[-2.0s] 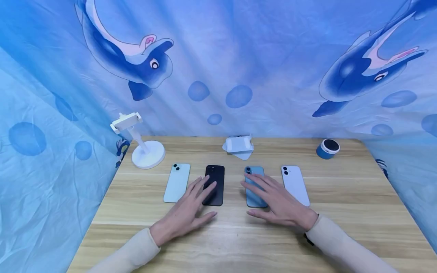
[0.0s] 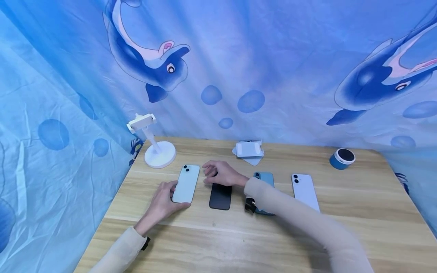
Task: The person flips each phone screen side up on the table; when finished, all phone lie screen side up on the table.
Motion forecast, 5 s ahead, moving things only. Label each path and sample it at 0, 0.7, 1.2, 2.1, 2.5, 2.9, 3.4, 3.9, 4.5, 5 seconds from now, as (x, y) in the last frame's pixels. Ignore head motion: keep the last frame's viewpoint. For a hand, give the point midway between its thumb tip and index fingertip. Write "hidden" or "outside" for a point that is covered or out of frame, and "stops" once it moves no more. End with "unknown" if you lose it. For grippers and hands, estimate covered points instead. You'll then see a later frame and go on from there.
left hand: (177, 194) (180, 192) (180, 192) (180, 192) (181, 191) (181, 191) (179, 191) (177, 189) (174, 187) (172, 187)
right hand: (199, 175) (193, 172) (191, 172) (189, 170) (189, 169) (191, 167) (187, 170) (185, 173) stops

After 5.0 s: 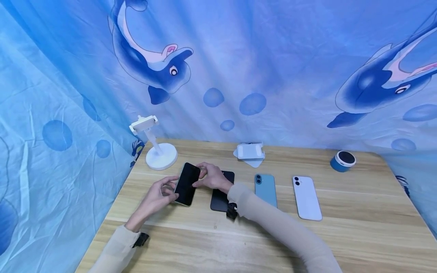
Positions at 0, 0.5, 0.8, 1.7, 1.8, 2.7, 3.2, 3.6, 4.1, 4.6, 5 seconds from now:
left hand: (174, 188) (173, 192) (175, 195) (173, 197) (173, 197) (193, 187) (218, 197) (225, 200) stops
right hand: (190, 176) (190, 176) (190, 177) (190, 177) (191, 177) (214, 174) (227, 176) stops

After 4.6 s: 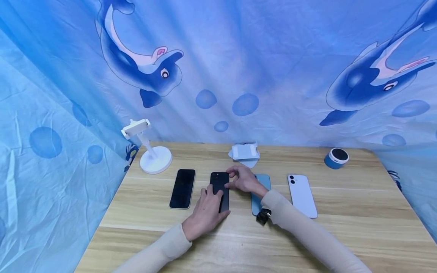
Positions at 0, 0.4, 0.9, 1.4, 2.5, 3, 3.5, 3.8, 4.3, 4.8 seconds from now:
left hand: (222, 204) (222, 204) (221, 202) (220, 198) (214, 195) (209, 192) (204, 191) (201, 192) stops

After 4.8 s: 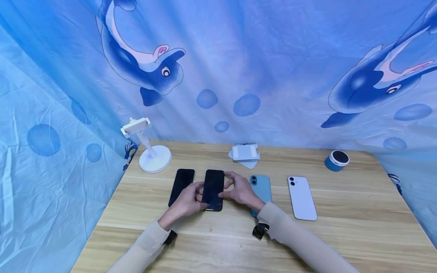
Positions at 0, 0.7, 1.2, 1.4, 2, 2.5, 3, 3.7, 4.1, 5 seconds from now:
left hand: (201, 196) (203, 194) (212, 191) (222, 194) (248, 202) (262, 207) (268, 212) stops
right hand: (217, 184) (218, 185) (227, 184) (234, 182) (256, 180) (261, 181) stops

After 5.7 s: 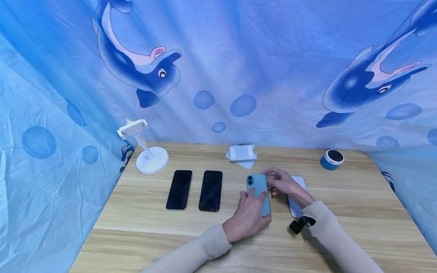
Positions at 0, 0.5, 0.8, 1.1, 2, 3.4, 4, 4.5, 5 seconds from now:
teal blue phone: (259, 195) (258, 192) (259, 191) (257, 189) (250, 191) (246, 193) stops
left hand: (266, 206) (263, 199) (261, 197) (259, 195) (245, 191) (235, 199) (234, 197) (234, 195) (243, 190)
right hand: (262, 178) (259, 177) (257, 178) (257, 179) (251, 182) (248, 184) (248, 183) (248, 183) (259, 187)

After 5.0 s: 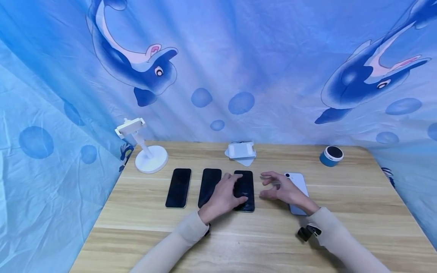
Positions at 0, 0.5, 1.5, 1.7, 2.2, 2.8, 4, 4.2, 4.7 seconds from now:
left hand: (242, 188) (271, 201) (305, 213) (308, 212) (308, 206) (307, 205) (310, 207) (309, 206) (307, 200)
right hand: (258, 184) (275, 182) (295, 175) stops

